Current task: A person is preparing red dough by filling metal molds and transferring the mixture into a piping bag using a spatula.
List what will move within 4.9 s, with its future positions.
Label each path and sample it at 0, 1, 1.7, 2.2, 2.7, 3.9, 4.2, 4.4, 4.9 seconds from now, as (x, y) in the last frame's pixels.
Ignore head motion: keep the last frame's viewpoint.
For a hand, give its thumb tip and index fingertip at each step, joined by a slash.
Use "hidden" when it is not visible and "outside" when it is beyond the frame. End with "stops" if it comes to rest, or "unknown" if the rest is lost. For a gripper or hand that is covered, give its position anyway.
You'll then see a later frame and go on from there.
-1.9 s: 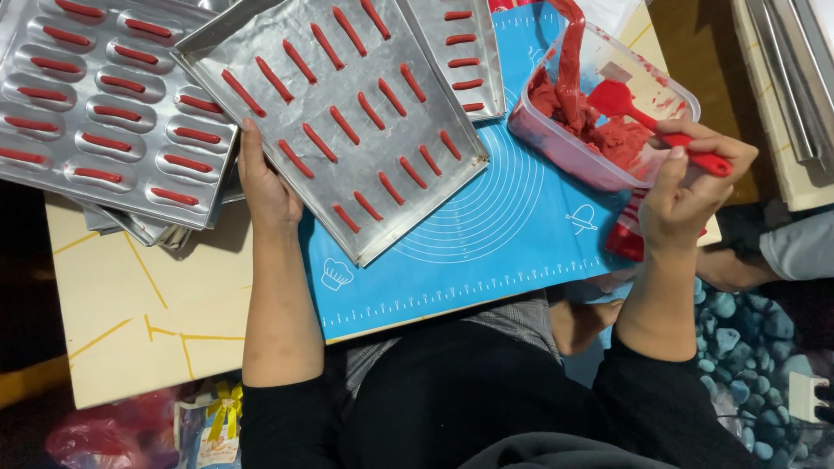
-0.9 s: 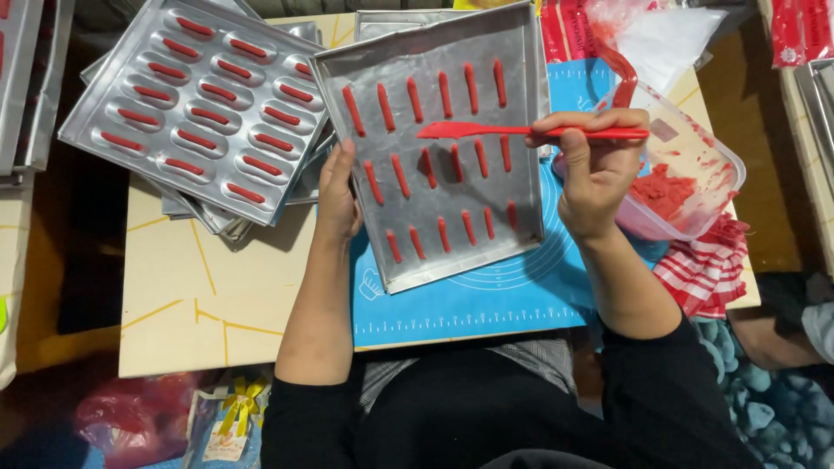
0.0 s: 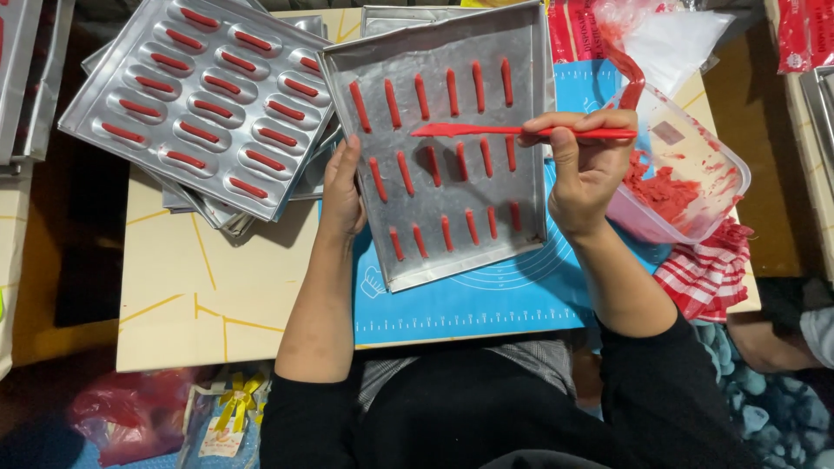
flat metal baking tray with red dough strips: (443, 149) (444, 149) (445, 149) (444, 148) (444, 148) (438, 147) (432, 140) (427, 139) (411, 136)
red silicone spatula: (524, 130) (502, 151) (504, 155) (459, 153) (538, 141) (596, 151) (576, 175) (534, 202) (507, 250)
left hand: (349, 140)/(369, 129) (350, 140)/(369, 128) (349, 141)/(369, 128) (349, 142)/(369, 132) (348, 140)/(368, 129) (348, 144)/(371, 129) (344, 141)/(366, 124) (340, 136)/(362, 123) (329, 141)/(348, 122)
right hand: (563, 123)/(582, 126) (522, 160)/(549, 162) (525, 166)/(549, 166) (478, 165)/(500, 163) (568, 156)/(590, 155) (635, 154)/(666, 159) (615, 173)/(644, 179) (562, 203)/(588, 209) (516, 266)/(543, 256)

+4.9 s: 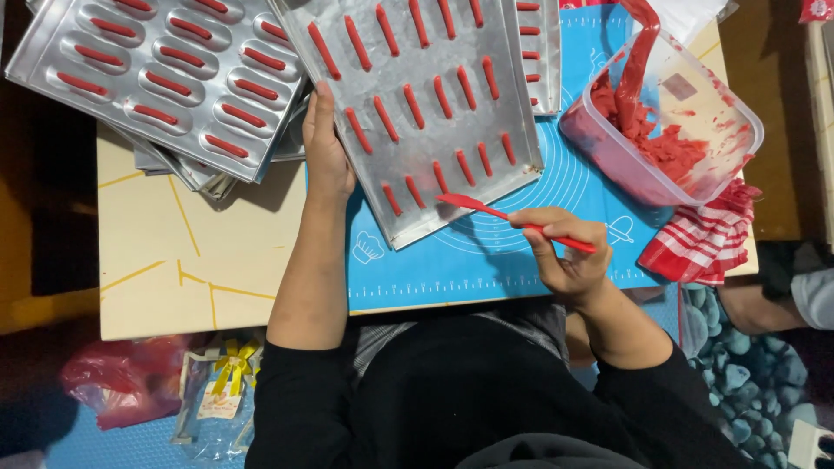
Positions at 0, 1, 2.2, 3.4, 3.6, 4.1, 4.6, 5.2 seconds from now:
red silicone spatula: (513, 219) (586, 194) (580, 192) (577, 200) (560, 202) (589, 199) (577, 202) (602, 203)
right hand: (522, 237)/(552, 227) (602, 208)/(638, 209) (582, 202)/(613, 205) (586, 210)/(616, 212) (563, 213)/(594, 214) (596, 210)/(630, 213) (581, 211)/(612, 214) (619, 215)/(654, 218)

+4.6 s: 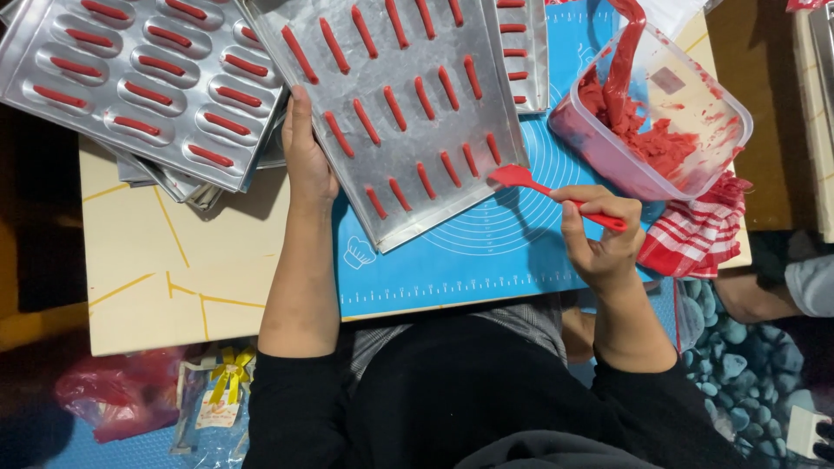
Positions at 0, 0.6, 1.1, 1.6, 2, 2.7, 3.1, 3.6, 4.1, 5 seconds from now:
flat metal baking tray with red dough strips: (392, 87) (390, 84) (398, 95) (231, 47) (131, 6) (166, 28) (164, 31) (143, 24) stops
red silicone spatula: (555, 195) (578, 194) (730, 170) (730, 147) stops
clear piping bag smeared with red dough: (633, 26) (633, 26) (633, 26) (633, 26) (633, 26) (633, 26) (633, 26) (633, 26) (633, 26) outside
left hand: (297, 98)/(317, 73) (295, 96)/(315, 70) (299, 99)/(323, 79) (33, 60)/(90, 25) outside outside outside/(17, 5) outside (466, 113)/(473, 108) (541, 139)/(549, 138)
right hand: (564, 205)/(594, 206) (601, 207)/(634, 208) (790, 180)/(804, 179) unknown

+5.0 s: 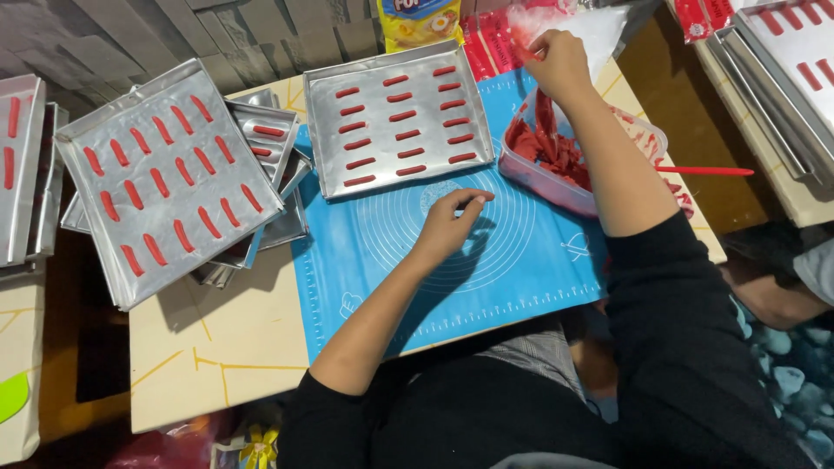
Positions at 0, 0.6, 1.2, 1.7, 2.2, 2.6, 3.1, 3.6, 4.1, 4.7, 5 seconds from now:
clear piping bag smeared with red dough: (537, 68) (477, 85) (473, 93) (492, 85) (485, 120) (504, 155) (499, 158) (518, 144) (563, 122) (532, 128) (518, 145)
left hand: (480, 200)/(491, 197) (476, 94)/(478, 82) (496, 103)/(490, 101) (514, 116)/(500, 98) (482, 113)/(486, 104) (505, 115)/(508, 110) (509, 114)/(511, 119) (500, 115)/(503, 108) (490, 114)/(501, 110) (469, 100)/(469, 98) (469, 109)/(480, 109)
right hand: (533, 64)/(535, 53) (507, 109)/(507, 108) (512, 108)/(505, 102) (524, 76)/(520, 81) (512, 98)/(523, 97) (493, 113)/(509, 117) (530, 107)/(526, 114) (514, 110)/(517, 109) (577, 69)/(570, 83) (577, 87)/(561, 98) (548, 105)/(537, 113)

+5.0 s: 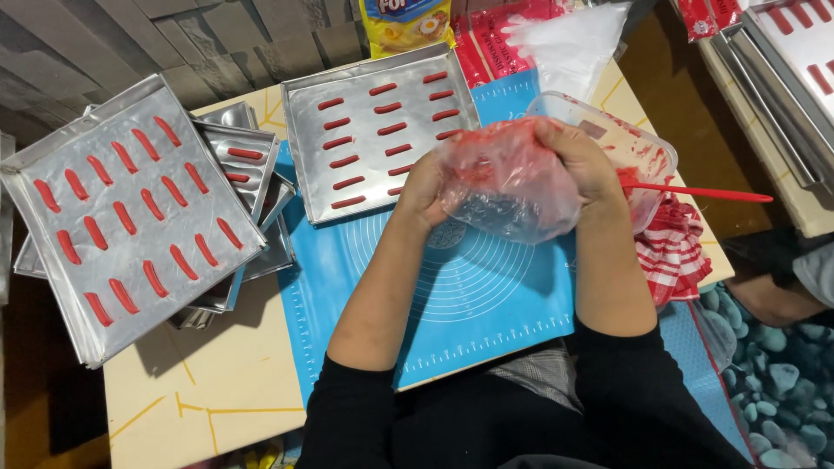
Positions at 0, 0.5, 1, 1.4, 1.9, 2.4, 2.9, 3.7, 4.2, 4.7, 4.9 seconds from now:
red silicone spatula: (678, 189) (678, 189) (678, 189) (678, 189) (678, 189) (663, 191) (659, 204) (659, 204) (659, 204) (513, 241) (495, 241)
clear piping bag smeared with red dough: (509, 169) (534, 159) (530, 119) (524, 109) (519, 121) (485, 105) (468, 112) (392, 150) (312, 185) (277, 157) (284, 138)
clear plastic tub of red dough: (611, 154) (611, 154) (611, 154) (611, 154) (611, 154) (611, 154) (611, 154) (581, 188) (445, 242) (426, 240) (426, 240)
left hand: (456, 134)/(468, 133) (471, 132)/(490, 135) (467, 141)/(497, 127) (498, 126)/(509, 116) (499, 138)/(505, 134) (496, 149)/(502, 144) (495, 154)/(490, 122) (415, 160)/(419, 132) (336, 194)/(339, 170) (287, 168)/(307, 149) (304, 151)/(320, 135)
right hand: (540, 130)/(528, 137) (566, 110)/(544, 123) (590, 97)/(568, 81) (589, 93)/(567, 78) (579, 122)/(554, 89) (655, 193)/(679, 192) (711, 163)/(717, 150) (666, 146)/(657, 142) (504, 181)/(498, 177) (546, 292)/(528, 247) (504, 274)/(496, 261)

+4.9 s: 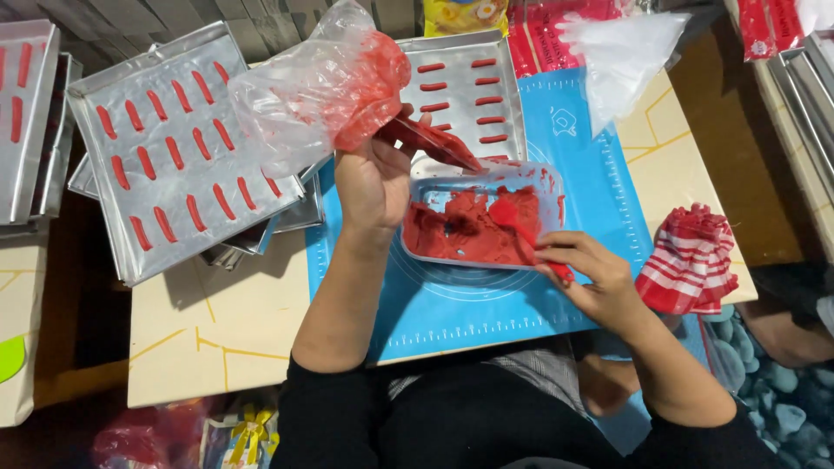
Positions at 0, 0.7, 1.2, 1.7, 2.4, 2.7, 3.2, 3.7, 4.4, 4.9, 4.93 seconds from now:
red silicone spatula: (529, 237) (484, 207) (453, 234) (442, 255) (491, 91) stops
clear piping bag smeared with red dough: (349, 99) (391, 93) (411, 99) (391, 98) (396, 93) (461, 106) (479, 125) (471, 150) (480, 144) (485, 158) (483, 157)
left hand: (367, 115)/(384, 102) (394, 111)/(400, 103) (408, 117)/(407, 102) (395, 116)/(398, 103) (392, 115)/(404, 100) (442, 155)/(448, 121) (444, 142)/(467, 131) (481, 164)/(473, 161) (452, 143)/(466, 141) (481, 165)/(474, 154) (480, 164)/(474, 153)
right hand: (541, 269)/(535, 255) (478, 244)/(468, 236) (441, 271)/(427, 273) (434, 286)/(425, 290) (538, 125)/(570, 89) (476, 162)/(476, 157) (479, 161)/(486, 154) (480, 152)/(488, 145) (491, 133)/(496, 113) (487, 151)/(493, 143) (487, 152)/(493, 144)

